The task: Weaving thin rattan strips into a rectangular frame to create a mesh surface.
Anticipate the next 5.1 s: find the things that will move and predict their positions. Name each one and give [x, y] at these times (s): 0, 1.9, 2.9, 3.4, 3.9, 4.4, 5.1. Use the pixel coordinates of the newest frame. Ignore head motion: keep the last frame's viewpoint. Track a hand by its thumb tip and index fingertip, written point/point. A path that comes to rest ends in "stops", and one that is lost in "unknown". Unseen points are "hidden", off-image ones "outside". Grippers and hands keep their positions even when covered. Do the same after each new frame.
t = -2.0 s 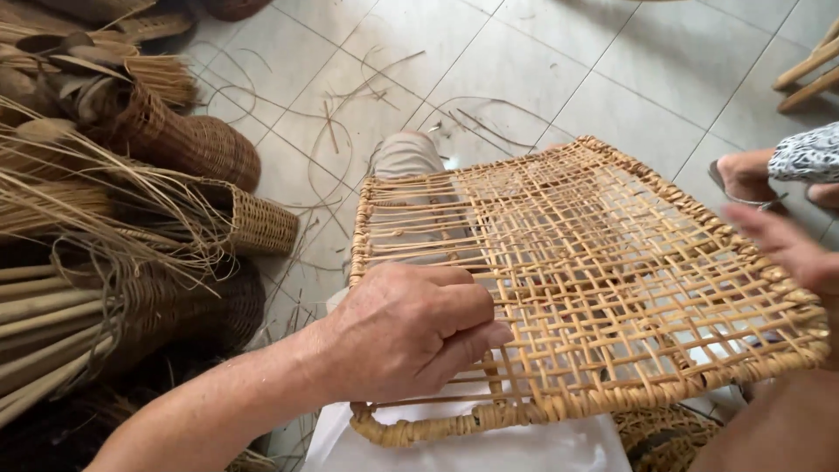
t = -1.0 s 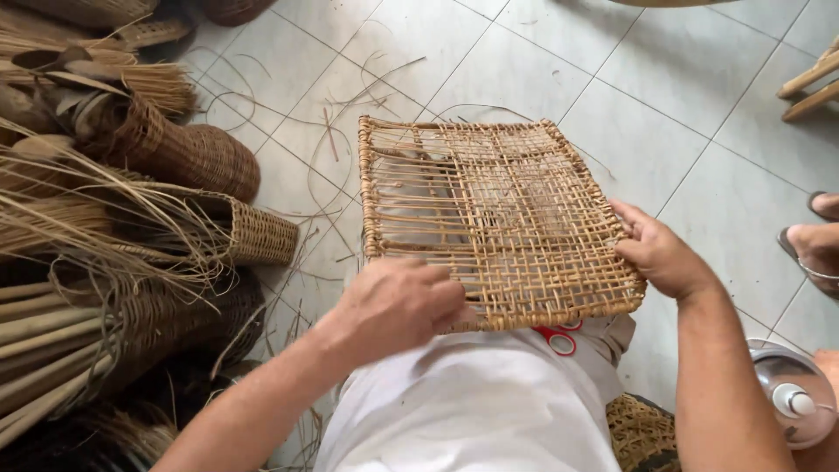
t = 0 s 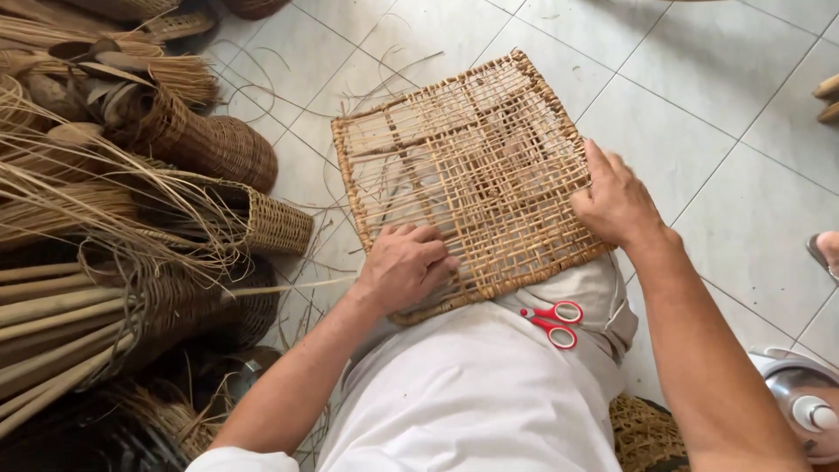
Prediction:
rectangular woven rattan frame: [472, 186] [466, 165] [477, 176] [484, 180] [491, 178] [479, 182] [478, 186]
thin rattan weaving strip: [308, 285] [310, 280] [313, 270] [316, 271] [315, 267] [314, 275] [318, 274]

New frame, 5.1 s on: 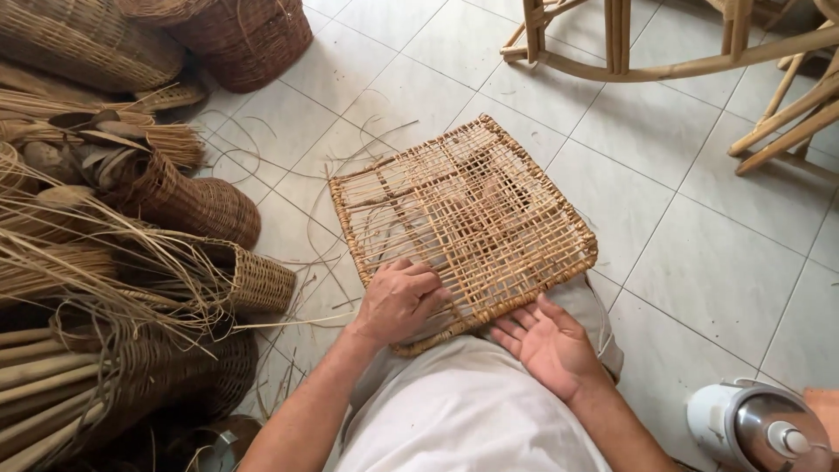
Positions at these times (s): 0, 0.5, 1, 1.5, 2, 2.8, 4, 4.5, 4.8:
rectangular woven rattan frame: [459, 232] [455, 227] [456, 219] [451, 217] [454, 215] [463, 224] [470, 213] [458, 217] [468, 208]
thin rattan weaving strip: [312, 321] [305, 321] [303, 312] [301, 310] [300, 309] [321, 349] [310, 294] [443, 303] [445, 310]
left hand: [448, 294]/[433, 297] [446, 297]/[429, 298] [450, 293]/[433, 297] [448, 283]/[433, 284] [439, 274]/[426, 280] [479, 376]/[454, 371] [424, 271]/[414, 273] [442, 299]/[435, 316] [441, 306]/[433, 322]
right hand: [541, 305]/[515, 293] [431, 244]/[444, 195] [445, 262]/[467, 213] [534, 307]/[539, 291] [496, 279]/[476, 289] [479, 292]/[463, 303] [462, 307]/[475, 317] [481, 299]/[465, 302] [473, 290]/[468, 300]

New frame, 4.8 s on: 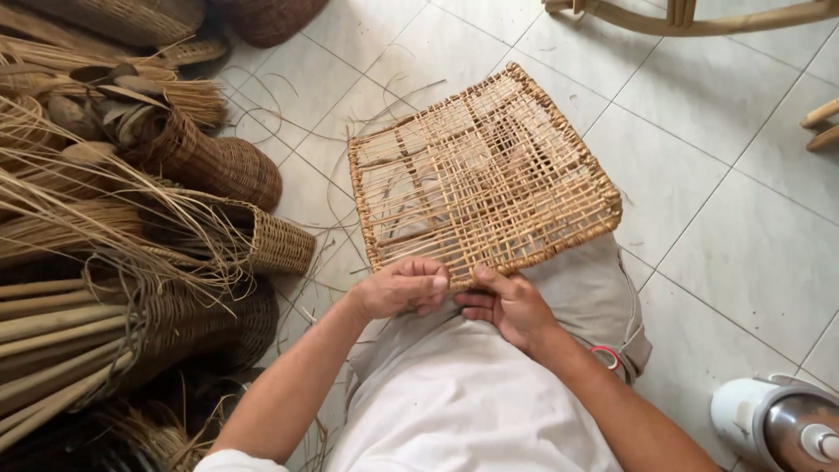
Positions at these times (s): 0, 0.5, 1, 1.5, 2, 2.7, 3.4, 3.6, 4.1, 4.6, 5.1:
thin rattan weaving strip: [448, 285] [394, 319] [350, 247] [493, 371] [492, 366] [487, 362] [480, 361] [503, 356] [491, 357] [484, 348] [498, 327]
left hand: [444, 281]/[435, 297] [370, 332]/[364, 336] [303, 239]/[313, 236] [457, 322]/[465, 314] [461, 315]/[462, 314] [458, 296]/[448, 272] [448, 293]/[438, 272] [446, 291]/[433, 275] [435, 266]/[429, 267] [421, 251]/[416, 250] [427, 267]/[424, 270]

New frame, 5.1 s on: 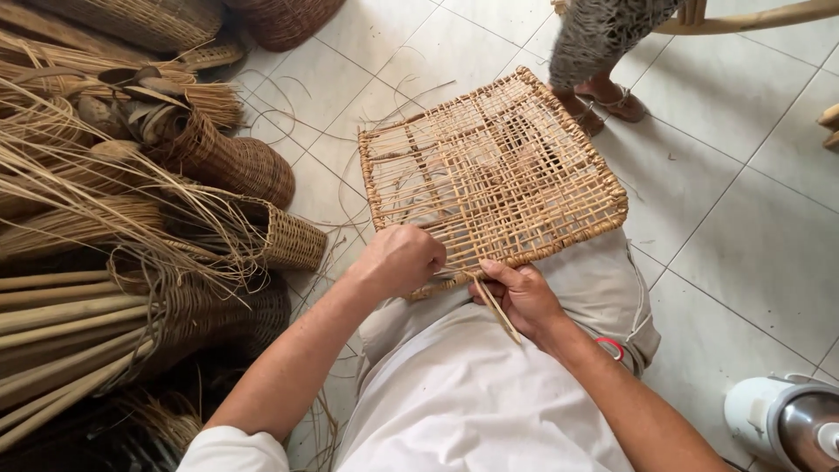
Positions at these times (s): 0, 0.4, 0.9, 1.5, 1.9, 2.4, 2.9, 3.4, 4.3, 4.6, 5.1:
thin rattan weaving strip: [505, 325] [498, 312] [500, 331] [492, 348] [492, 337] [484, 343] [498, 319] [496, 330] [491, 333] stops
left hand: [433, 266]/[430, 269] [431, 264]/[433, 263] [429, 266]/[422, 264] [433, 266]/[433, 257] [431, 263]/[437, 255] [422, 246]/[420, 248] [425, 249]/[423, 257] [427, 257]/[426, 255] [430, 255]/[432, 248] [432, 256]/[438, 242] [435, 256]/[432, 254]

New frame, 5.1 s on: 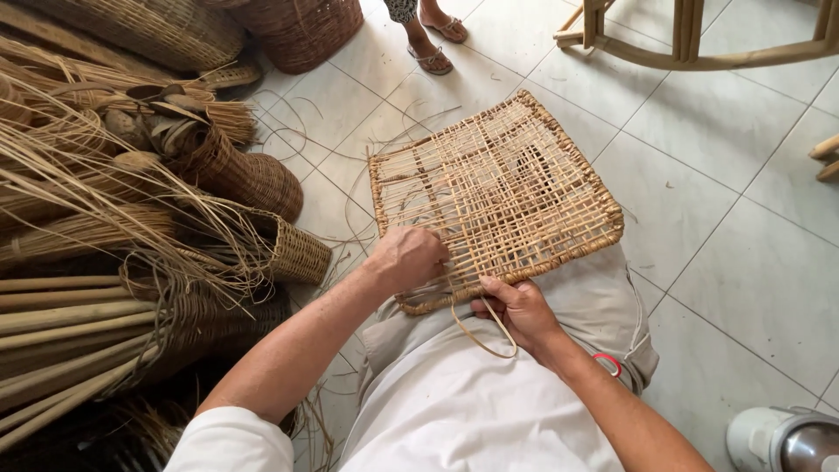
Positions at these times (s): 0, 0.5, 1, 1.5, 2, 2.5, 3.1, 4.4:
thin rattan weaving strip: [488, 347] [493, 338] [473, 317] [431, 216] [443, 242] [433, 227] hidden [450, 257]
left hand: [440, 267]/[436, 265] [435, 266]/[434, 263] [412, 188]/[417, 186] [392, 191]/[398, 191] [456, 232]/[454, 224] [439, 231]/[407, 188] [477, 282]/[475, 275] [475, 281]/[451, 258]

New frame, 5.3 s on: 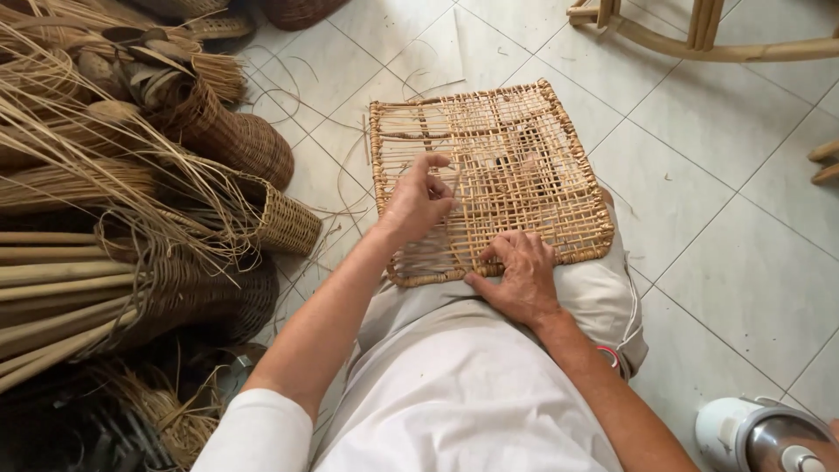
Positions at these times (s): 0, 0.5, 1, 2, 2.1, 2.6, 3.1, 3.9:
rectangular woven rattan frame: [486, 185] [492, 179] [486, 179] [489, 210] [487, 224] [490, 229] [488, 228] [481, 224]
thin rattan weaving strip: [460, 164] [466, 208] [442, 196] [456, 96] [456, 96] [456, 96] [456, 96] hidden
left hand: [452, 206]/[450, 165] [467, 193]/[470, 187] [457, 195]/[461, 191] [400, 223]/[366, 189] [396, 232]/[365, 194] [399, 238]/[371, 193] [398, 239]/[393, 212] [399, 233]/[383, 197]
right hand: [465, 277]/[484, 261] [469, 278]/[485, 260] [464, 275]/[481, 258] [575, 250]/[603, 234] [575, 272]/[604, 253] [584, 279]/[603, 262] [583, 279]/[605, 263] [570, 271]/[604, 239]

